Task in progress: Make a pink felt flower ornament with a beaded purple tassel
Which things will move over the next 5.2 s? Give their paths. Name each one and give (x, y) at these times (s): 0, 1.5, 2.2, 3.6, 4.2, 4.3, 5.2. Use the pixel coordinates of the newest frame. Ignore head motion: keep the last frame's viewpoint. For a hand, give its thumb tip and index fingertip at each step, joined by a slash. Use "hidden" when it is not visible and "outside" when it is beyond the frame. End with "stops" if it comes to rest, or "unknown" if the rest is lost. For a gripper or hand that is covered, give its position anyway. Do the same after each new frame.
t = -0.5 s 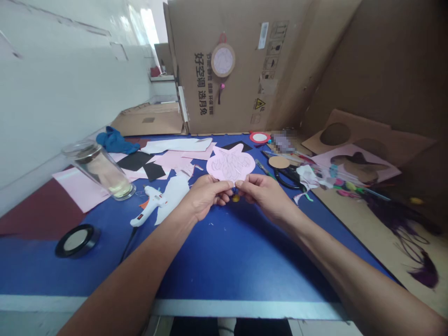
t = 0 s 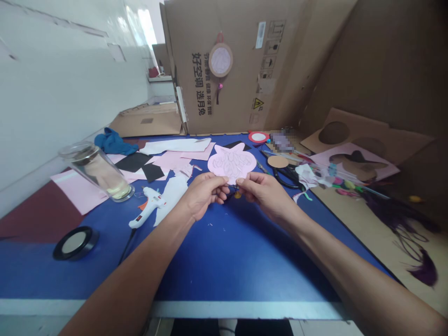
pink felt flower with beaded tassel: (232, 164) (232, 162) (230, 159) (228, 167) (219, 162) (219, 162) (230, 170)
left hand: (228, 180)/(227, 185) (233, 183)/(233, 188) (234, 180)/(233, 185) (231, 174)/(228, 171) (225, 169)/(221, 162) (224, 168)/(221, 162) (229, 173)/(228, 171)
right hand: (234, 181)/(243, 191) (233, 183)/(239, 189) (240, 175)/(244, 187) (237, 179)/(243, 190) (242, 174)/(238, 181) (241, 175)/(237, 181) (242, 176)/(248, 186)

